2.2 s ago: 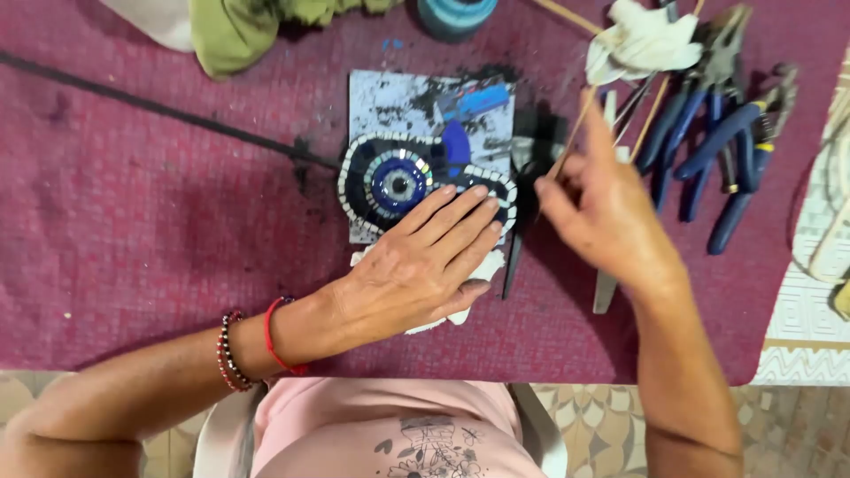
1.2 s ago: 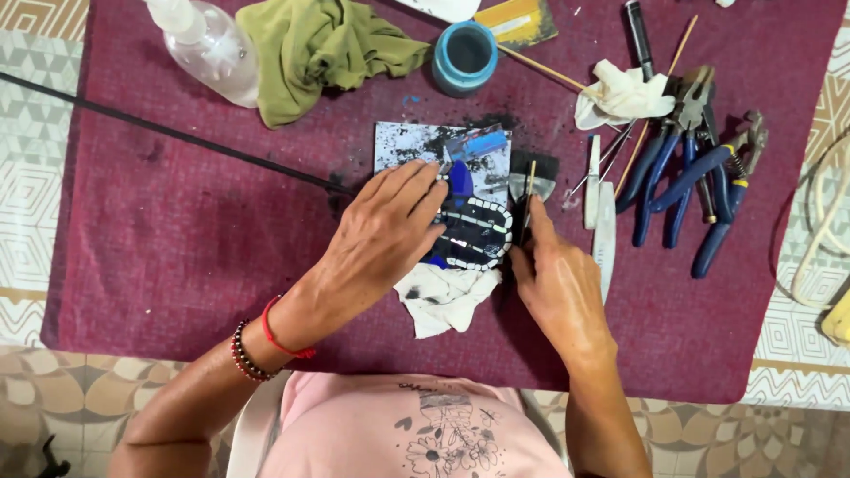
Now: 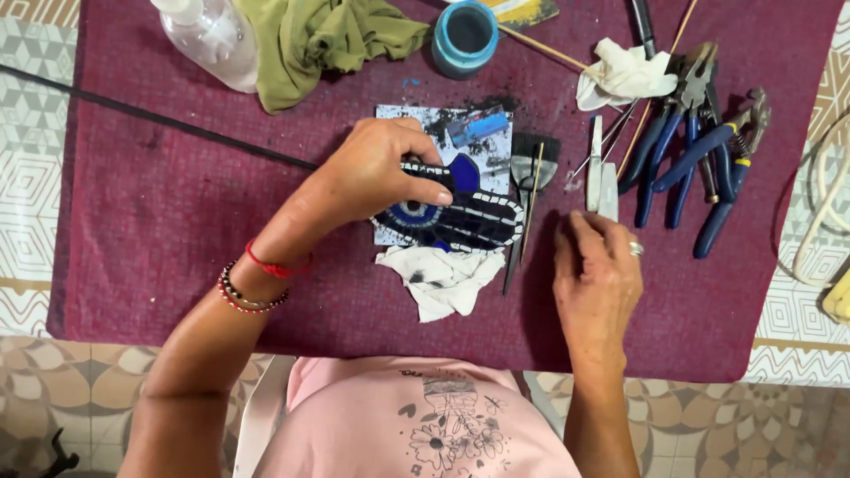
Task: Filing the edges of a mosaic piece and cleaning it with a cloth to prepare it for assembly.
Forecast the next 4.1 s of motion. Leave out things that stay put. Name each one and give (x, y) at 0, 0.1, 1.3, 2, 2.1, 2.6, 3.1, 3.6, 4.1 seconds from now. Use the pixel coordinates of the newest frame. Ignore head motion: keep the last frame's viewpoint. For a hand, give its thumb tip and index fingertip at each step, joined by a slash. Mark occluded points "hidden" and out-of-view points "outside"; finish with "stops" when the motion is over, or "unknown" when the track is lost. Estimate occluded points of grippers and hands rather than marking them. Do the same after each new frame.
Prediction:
mosaic piece on a long black rod: (445, 210) (451, 210) (457, 160) (441, 159) (446, 152) (454, 156) (446, 162) (457, 148) (456, 145)
gray nail file: (608, 206) (607, 213) (541, 181) (459, 153) (476, 165) (495, 173) (521, 176) (531, 191) (531, 191)
small blue jar: (465, 39) (465, 39) (465, 39) (465, 39) (465, 39) (465, 39) (465, 39) (477, 55) (492, 73)
left hand: (447, 198)/(440, 173) (448, 196)/(440, 171) (463, 168)/(456, 147) (456, 154)/(437, 164) (458, 158)/(446, 157) (461, 166)/(452, 150) (471, 171)/(461, 126) (468, 154)/(450, 102) (470, 153)/(453, 104)
right hand: (561, 233)/(568, 216) (577, 247)/(598, 223) (546, 246)/(560, 212) (490, 208)/(488, 186) (507, 216)/(508, 195) (523, 222)/(527, 200) (528, 215)/(534, 198) outside (485, 106)/(478, 51)

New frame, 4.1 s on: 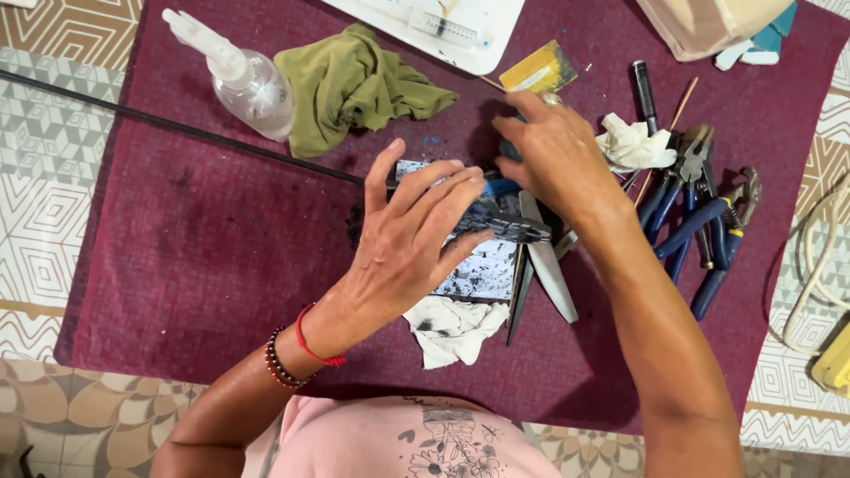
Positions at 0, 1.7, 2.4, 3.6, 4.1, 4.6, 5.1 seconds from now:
mosaic piece on a long black rod: (481, 216) (501, 230) (491, 233) (479, 247) (496, 276) stops
small blue jar: (511, 143) (574, 166) stops
white and yellow sandpaper piece: hidden hidden (578, 191) (552, 206) (529, 220) (492, 239) (470, 188)
white tray holding a syringe: (436, 24) hidden (496, 89) stops
left hand: (492, 224)/(481, 181) (500, 228)/(478, 202) (499, 230)/(473, 209) (495, 199)/(492, 178) (532, 216)/(526, 216) (514, 200)/(505, 231) (476, 160)/(477, 173)

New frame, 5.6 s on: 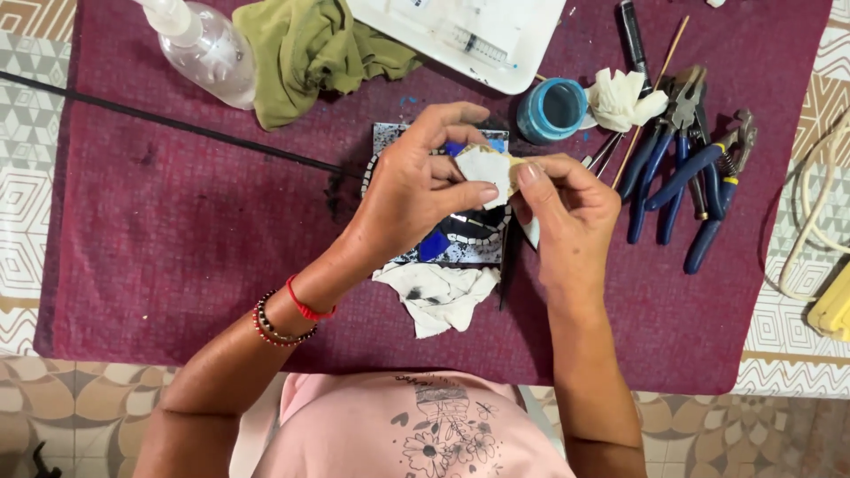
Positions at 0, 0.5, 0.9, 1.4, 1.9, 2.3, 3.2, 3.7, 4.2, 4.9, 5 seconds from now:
mosaic piece on a long black rod: (452, 223) (452, 223) (452, 223) (452, 223) (452, 223) (452, 223) (452, 223) (442, 193) (458, 194) (421, 181) (415, 183)
white and yellow sandpaper piece: (489, 173) (502, 187) (510, 181) (492, 179) (503, 180) (500, 182) (495, 177) (560, 153) (577, 164) (488, 206) (501, 205)
left hand: (494, 194)/(486, 118) (491, 201)/(516, 165) (490, 205)/(490, 208) (491, 215)/(483, 205) (503, 197)/(494, 192) (496, 189)/(487, 151) (479, 178)/(494, 160) (461, 198)/(437, 121) (469, 200)/(449, 160) (474, 193)/(448, 167) (475, 194)/(448, 167)
right hand: (523, 168)/(519, 166) (533, 167)/(526, 176) (540, 168)/(542, 162) (531, 196)/(502, 169) (497, 199)/(508, 186) (505, 186)/(560, 174) (496, 188)/(507, 157) (563, 161)/(566, 140) (580, 166)/(597, 159) (487, 215)/(490, 211) (500, 212)/(501, 218)

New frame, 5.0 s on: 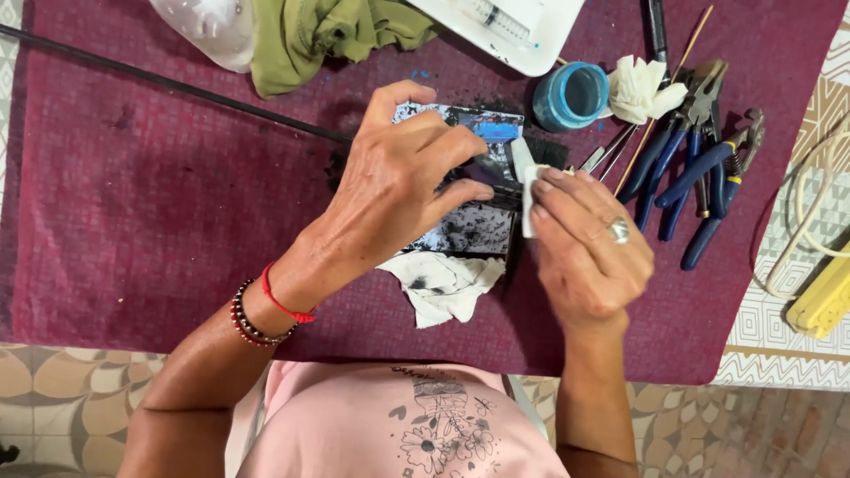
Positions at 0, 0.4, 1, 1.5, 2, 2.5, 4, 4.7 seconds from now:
mosaic piece on a long black rod: (465, 177) (460, 179) (462, 173) (483, 177) (567, 181) (572, 183) (478, 191) (456, 199)
white and yellow sandpaper piece: (531, 199) (530, 209) (513, 205) (560, 205) (569, 214) (573, 212) (497, 186) (484, 194)
left hand: (498, 185)/(475, 154) (499, 184)/(477, 152) (495, 182)/(479, 151) (498, 184)/(476, 157) (513, 186)/(488, 158) (512, 187)/(486, 165) (465, 168)/(474, 162) (452, 160)/(461, 172)
right hand: (529, 207)/(530, 213) (520, 212)/(523, 229) (512, 206)/(515, 217) (554, 217)/(560, 227) (572, 224)/(569, 218) (577, 224)/(577, 222) (483, 217)/(487, 199) (464, 224)/(474, 213)

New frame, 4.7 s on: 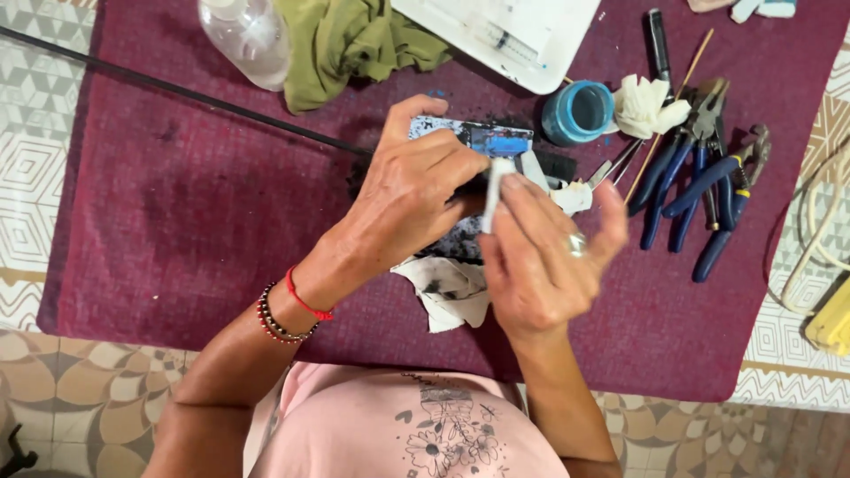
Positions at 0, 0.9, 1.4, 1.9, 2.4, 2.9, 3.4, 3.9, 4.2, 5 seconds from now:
mosaic piece on a long black rod: (470, 186) (471, 189) (476, 187) (469, 189) (482, 190) (491, 185) stops
white and yellow sandpaper piece: (495, 193) (492, 189) (508, 199) (476, 208) (590, 173) (550, 184) (527, 190) (542, 186) (531, 182) (524, 190)
left hand: (466, 165)/(475, 174) (471, 166)/(479, 169) (469, 176)/(484, 168) (473, 172)/(483, 166) (501, 206)/(507, 144) (501, 183)/(493, 168) stops
right hand: (477, 220)/(486, 211) (480, 217)/(488, 210) (492, 231)/(498, 220) (494, 208)/(486, 207) (581, 170)/(623, 151) (557, 186)/(553, 187) (555, 214)/(537, 208) (557, 196)/(539, 188) (563, 187)/(537, 190) (562, 159)/(530, 178)

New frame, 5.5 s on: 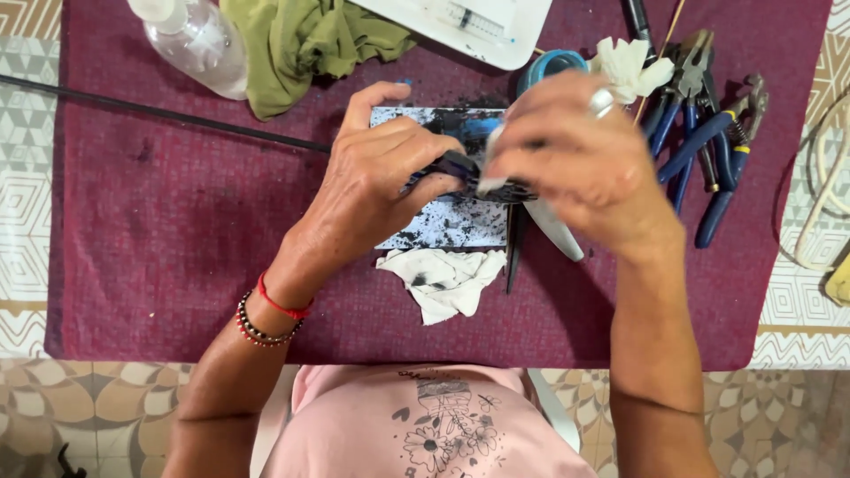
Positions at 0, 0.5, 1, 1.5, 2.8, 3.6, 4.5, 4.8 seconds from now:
mosaic piece on a long black rod: (454, 170) (444, 183) (431, 164) (437, 164) (451, 146) (470, 137) stops
white and yellow sandpaper piece: (493, 162) (508, 158) (516, 151) (517, 163) (576, 146) (506, 143) (470, 168) (465, 167)
left hand: (468, 165)/(456, 157) (428, 199)/(422, 84) (378, 179)/(323, 136) (392, 181)/(380, 156) (431, 189)/(440, 162) (448, 179)/(456, 155) (441, 181)/(453, 160) (442, 183)/(452, 164)
right hand: (518, 138)/(489, 149) (520, 157)/(519, 149) (490, 165)/(527, 150) (492, 166)/(528, 163) (568, 149)/(570, 153) (520, 158)/(507, 160) (485, 200)/(477, 196) (475, 206)/(469, 198)

